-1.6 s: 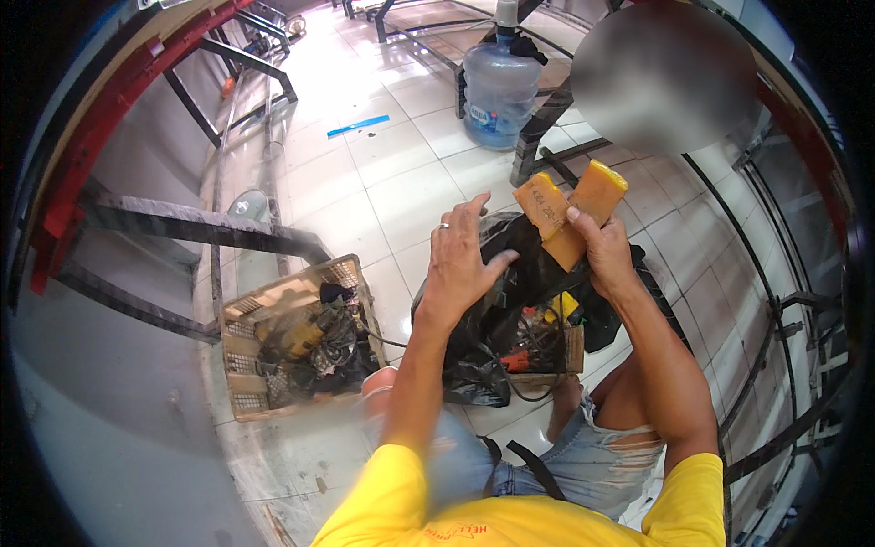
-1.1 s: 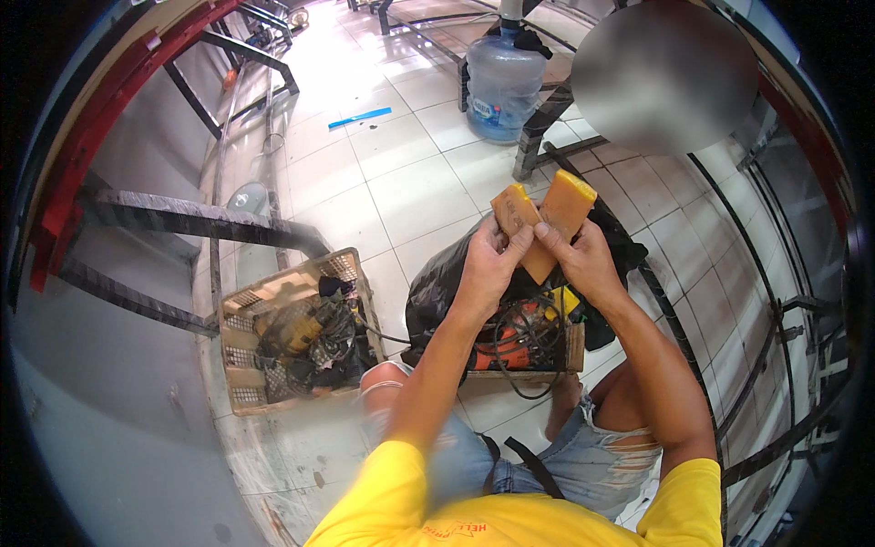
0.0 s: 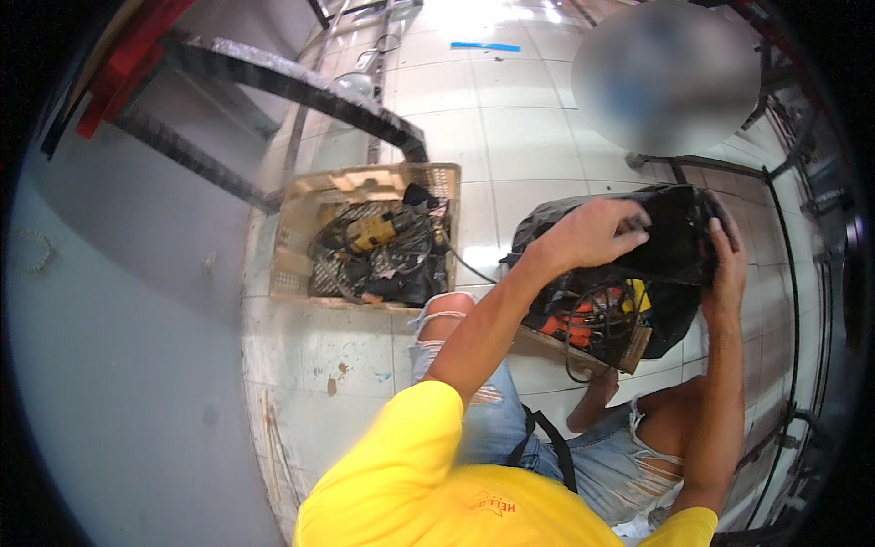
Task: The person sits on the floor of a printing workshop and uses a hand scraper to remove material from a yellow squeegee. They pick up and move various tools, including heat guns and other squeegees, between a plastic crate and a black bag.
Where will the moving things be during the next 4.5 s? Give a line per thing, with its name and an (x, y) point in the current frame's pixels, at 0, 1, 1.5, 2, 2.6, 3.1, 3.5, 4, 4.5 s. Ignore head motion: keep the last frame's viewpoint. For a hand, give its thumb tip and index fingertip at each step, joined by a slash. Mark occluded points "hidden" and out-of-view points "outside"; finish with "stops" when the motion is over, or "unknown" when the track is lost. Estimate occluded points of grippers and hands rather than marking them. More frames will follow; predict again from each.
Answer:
black plastic bag: (629, 246) (614, 251) (610, 254) (611, 253) (614, 256) (604, 253) (604, 255) (602, 255) (595, 240)
crumpled dark rag: (418, 198) (418, 205) (364, 181) (640, 263) hidden hidden hidden hidden hidden
metal scraper with black and yellow handle: (440, 230) (440, 230) (440, 230) (440, 230) (438, 228) (436, 227) (435, 220) (408, 228) (509, 185)
left hand: (631, 234)/(633, 217) (411, 211)/(409, 207) (360, 190)/(364, 186) (631, 242)/(636, 221) (501, 156)/(518, 173) (435, 226)/(426, 219) (447, 230)/(428, 221) (399, 228)/(408, 237) (496, 211)/(493, 197)
right hand: (713, 219)/(708, 199) (721, 248)/(713, 225) (720, 245)/(711, 220) (712, 229)/(695, 202) (720, 244)/(711, 220) (709, 244)/(699, 220) (708, 246)/(697, 223) (706, 244)/(696, 224) (674, 230)/(665, 218)

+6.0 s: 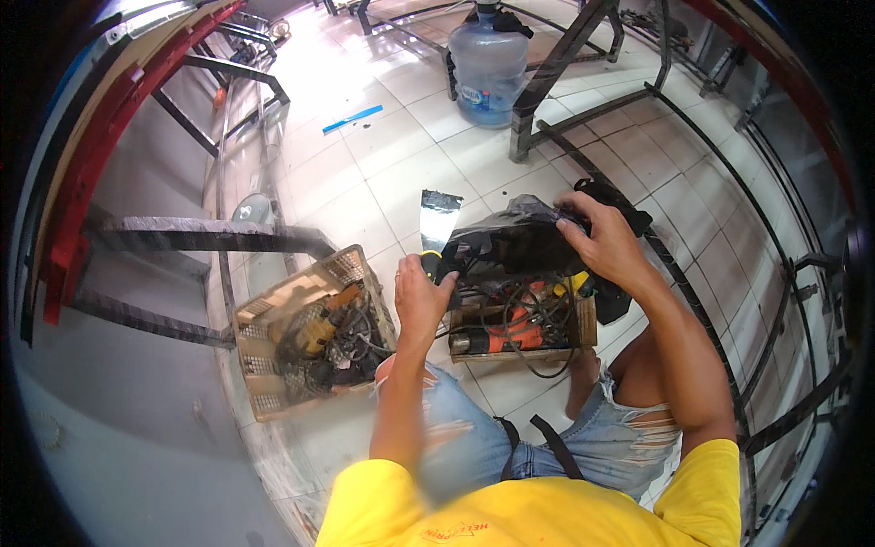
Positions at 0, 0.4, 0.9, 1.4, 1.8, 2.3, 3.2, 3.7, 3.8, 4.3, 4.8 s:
orange squeegee with yellow edge and writing: hidden hidden hidden hidden (476, 237) (536, 252) (510, 248) (492, 243) (493, 239) (479, 244) (499, 245)
black plastic bag: (513, 243) (497, 237) (500, 232) stops
metal scraper with black and yellow handle: (432, 250) (418, 196) (421, 231) (424, 253) (426, 251) (465, 273) (463, 286) stops
left hand: (449, 272)/(420, 262) (440, 215)/(424, 212) (445, 249)/(432, 242) (443, 271)/(427, 265) (439, 266)/(417, 267) (479, 292)/(465, 296) (477, 301)/(461, 305) stops
right hand: (563, 224)/(563, 205) (552, 201)/(547, 186) (505, 239)/(491, 231) (485, 251)/(486, 242) (484, 231)/(485, 219) (527, 222)/(527, 227) (495, 230)/(504, 218) (492, 250)/(500, 241) (495, 244)/(502, 236) (480, 254)/(487, 240) (487, 227)/(498, 222)

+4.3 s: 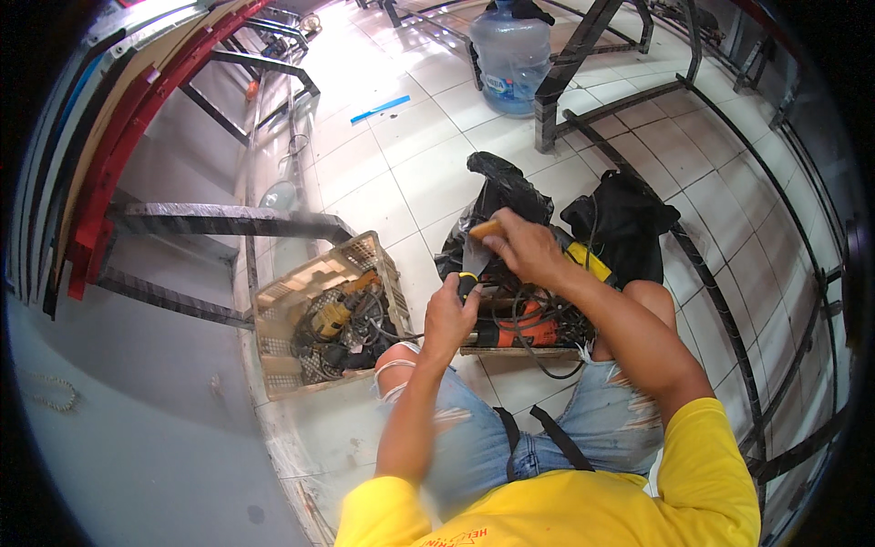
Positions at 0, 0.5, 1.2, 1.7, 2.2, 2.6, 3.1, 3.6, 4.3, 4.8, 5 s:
orange squeegee with yellow edge and writing: (488, 231) (509, 232) (490, 224) (504, 214) (533, 232) (502, 223) (533, 231) (522, 233) (512, 227) (541, 223) (528, 233)
metal scraper with black and yellow handle: (469, 273) (473, 273) (467, 272) (484, 279) (470, 275) (474, 276) (461, 272) (447, 266) (461, 267) (472, 270) (465, 271)
left hand: (478, 288)/(463, 289) (482, 289)/(467, 289) (478, 286)/(464, 287) (493, 295)/(476, 298) (480, 289)/(468, 289) (486, 290)/(470, 288) (477, 282)/(467, 289) (435, 266)/(467, 274) (446, 266)/(478, 270) (496, 273)/(495, 281) (501, 275)/(490, 279)
right hand: (488, 241)/(497, 227) (496, 213)/(510, 209) (491, 229)/(502, 210) (497, 221)/(512, 205) (514, 201)/(525, 199) (497, 229)/(510, 219) (518, 197)/(531, 194) (514, 200)/(506, 210) (509, 204)/(500, 206) (542, 182)/(527, 216) (535, 192)/(511, 220)

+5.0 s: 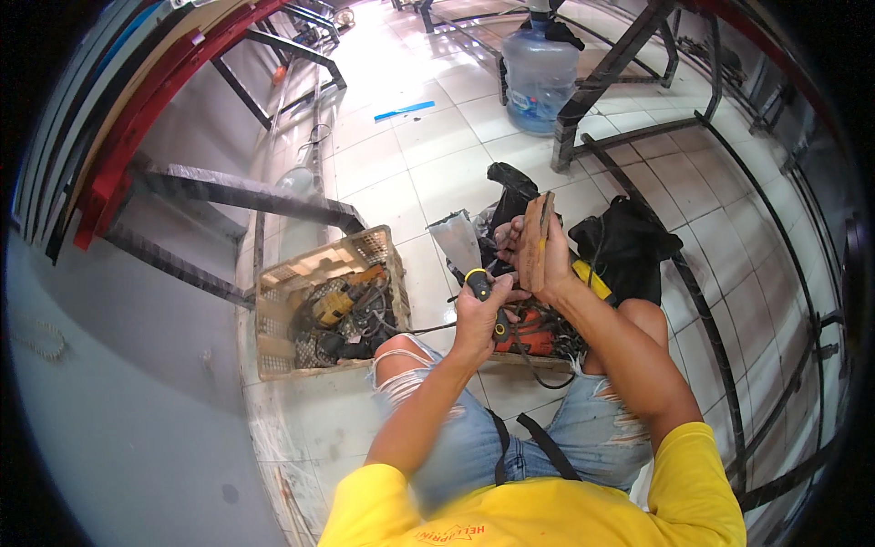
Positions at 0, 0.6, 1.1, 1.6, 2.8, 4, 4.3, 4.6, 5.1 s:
orange squeegee with yellow edge and writing: (536, 242) (502, 239) (485, 227) (476, 221) (526, 201) (539, 182) (554, 175) (526, 196) (516, 214)
metal scraper with black and yellow handle: (473, 271) (447, 261) (479, 267) (482, 272) (474, 270) (492, 278) (479, 271) (479, 273) (473, 276)
left hand: (508, 278)/(495, 281) (489, 270)/(472, 266) (484, 276)/(479, 262) (488, 286)/(486, 274) (480, 276)/(483, 269) (495, 288)/(500, 283) (482, 282)/(486, 275) (483, 279)/(480, 256) (478, 275)/(475, 254)
right hand: (547, 204)/(522, 227) (513, 232)/(492, 239) (508, 248)/(500, 221) (497, 249)/(489, 218) (526, 202)/(523, 195) (525, 198)/(535, 191) (544, 190)/(551, 185) (525, 220)/(531, 205) (506, 232)/(522, 226)

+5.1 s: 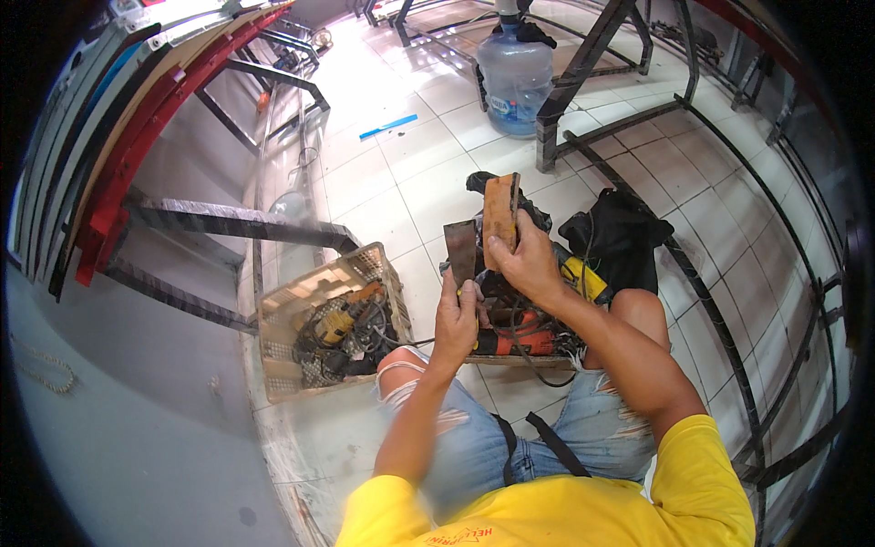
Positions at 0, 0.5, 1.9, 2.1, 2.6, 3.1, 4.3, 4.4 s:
orange squeegee with yellow edge and writing: (500, 219) (494, 224) (488, 215) (471, 224) (511, 202) (496, 213) (492, 238) (483, 248)
metal scraper with black and yellow handle: (465, 283) (477, 283) (470, 285) (471, 286) (461, 287) (464, 285) (417, 285) (419, 287)
left hand: (470, 282)/(465, 262) (482, 287)/(474, 266) (470, 281)/(476, 281) (472, 283)/(478, 283) (450, 277)/(467, 286) (451, 276)/(473, 288) (433, 277)/(428, 265) (436, 280)/(429, 268)
right hand: (493, 237)/(508, 230) (490, 245)/(503, 239) (494, 246)/(498, 228) (487, 254)/(488, 234) (504, 221)/(506, 206) (492, 243)/(495, 226) (496, 250)/(490, 241) (490, 261)/(483, 252)

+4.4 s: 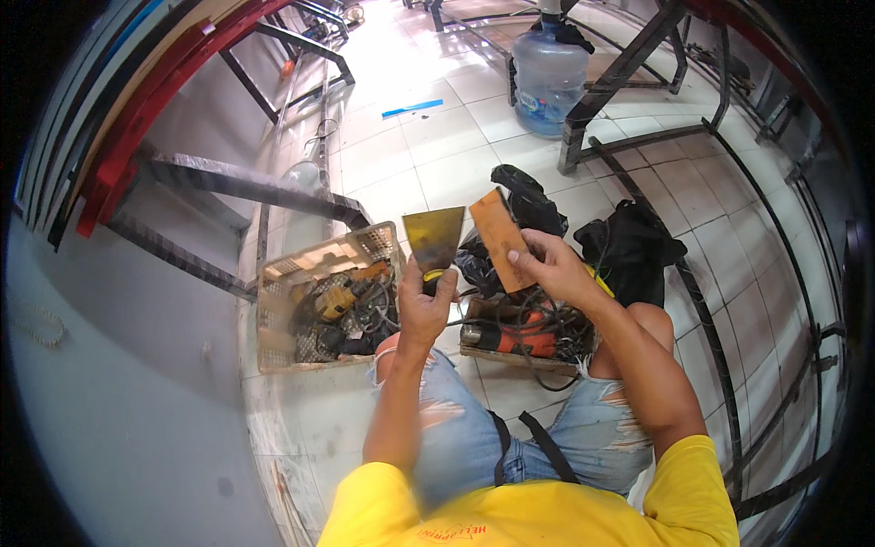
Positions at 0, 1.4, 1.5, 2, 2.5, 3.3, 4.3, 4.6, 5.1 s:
orange squeegee with yellow edge and writing: (503, 241) (502, 264) (497, 266) (495, 268) (499, 260) (564, 188) (551, 203) (543, 203) (527, 208)
black plastic bag: (517, 226) (517, 226) (517, 226) (517, 226) (517, 226) (517, 226) (517, 226) (517, 226) (500, 239)
metal scraper with black and yellow handle: (433, 272) (457, 268) (454, 267) (454, 267) (447, 268) (477, 271) (452, 259) (477, 277) (462, 271)
left hand: (452, 267)/(446, 254) (489, 271)/(458, 246) (489, 272)/(456, 249) (482, 271)/(451, 249) (471, 264)/(451, 254) (491, 281)/(471, 249) (466, 268)/(448, 250) (489, 287)/(475, 257) (489, 276)/(457, 266)
right hand: (510, 255)/(502, 245) (516, 281)/(508, 267) (514, 283)/(508, 270) (512, 288)/(512, 273) (512, 274)/(510, 266) (566, 202)/(558, 186) (545, 223)/(543, 206) (535, 233)/(536, 220) (528, 223)/(525, 207)

